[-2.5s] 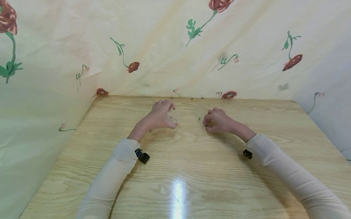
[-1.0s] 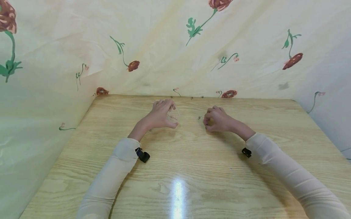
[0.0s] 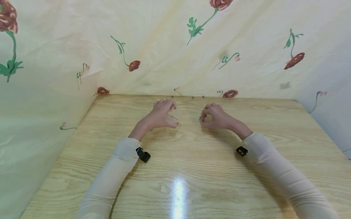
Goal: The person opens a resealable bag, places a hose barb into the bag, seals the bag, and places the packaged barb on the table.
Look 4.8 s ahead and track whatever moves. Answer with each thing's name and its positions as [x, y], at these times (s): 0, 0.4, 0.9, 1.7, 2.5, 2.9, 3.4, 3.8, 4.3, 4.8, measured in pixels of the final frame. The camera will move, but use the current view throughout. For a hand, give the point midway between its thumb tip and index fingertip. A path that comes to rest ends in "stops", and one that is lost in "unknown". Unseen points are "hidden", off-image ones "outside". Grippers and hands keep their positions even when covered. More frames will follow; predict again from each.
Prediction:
small metal hose barb: [202, 122] [199, 120] [196, 116] [189, 110] [184, 109] [183, 110] [181, 111] [180, 112] stops
right hand: [209, 123] [206, 121] [202, 117] [196, 111] [190, 111] [189, 111] [188, 112] [186, 112] stops

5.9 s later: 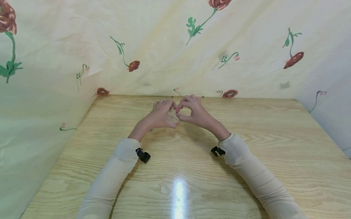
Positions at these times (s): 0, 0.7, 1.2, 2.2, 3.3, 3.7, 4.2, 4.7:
right hand: [182, 114] [182, 114] [183, 114] [187, 110] [201, 113] [205, 117] stops

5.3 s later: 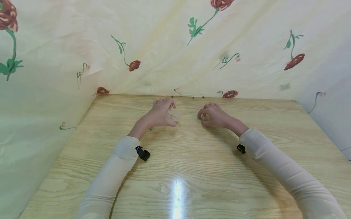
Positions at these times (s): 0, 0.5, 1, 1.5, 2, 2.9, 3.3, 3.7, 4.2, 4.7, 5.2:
small metal hose barb: [199, 118] [199, 118] [200, 118] [201, 119] [201, 119] [201, 120] [200, 120] [200, 120] [196, 119] [192, 114] [188, 112]
right hand: [205, 120] [206, 120] [206, 120] [206, 120] [206, 120] [208, 121] [208, 122] [208, 122] [204, 119] [198, 114] [195, 112]

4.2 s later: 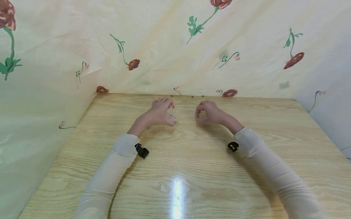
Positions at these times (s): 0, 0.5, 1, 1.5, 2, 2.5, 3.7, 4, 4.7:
small metal hose barb: [196, 118] [191, 113] [187, 111] [183, 109] [181, 109] [179, 110] [176, 112] stops
right hand: [204, 118] [198, 113] [194, 111] [189, 110] [187, 110] [185, 110] [182, 113] stops

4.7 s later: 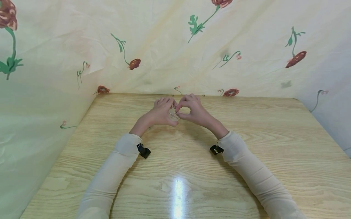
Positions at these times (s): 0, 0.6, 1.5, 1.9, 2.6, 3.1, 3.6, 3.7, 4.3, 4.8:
small clear resealable bag: [174, 114] [174, 114] [174, 114] [175, 114] [173, 113] [171, 111] [168, 109] stops
left hand: [183, 115] [183, 115] [182, 116] [182, 115] [180, 114] [178, 112] stops
right hand: [182, 114] [182, 114] [183, 112] [186, 110] [189, 109] [189, 110] [184, 114] [184, 115] [181, 116] [179, 117]

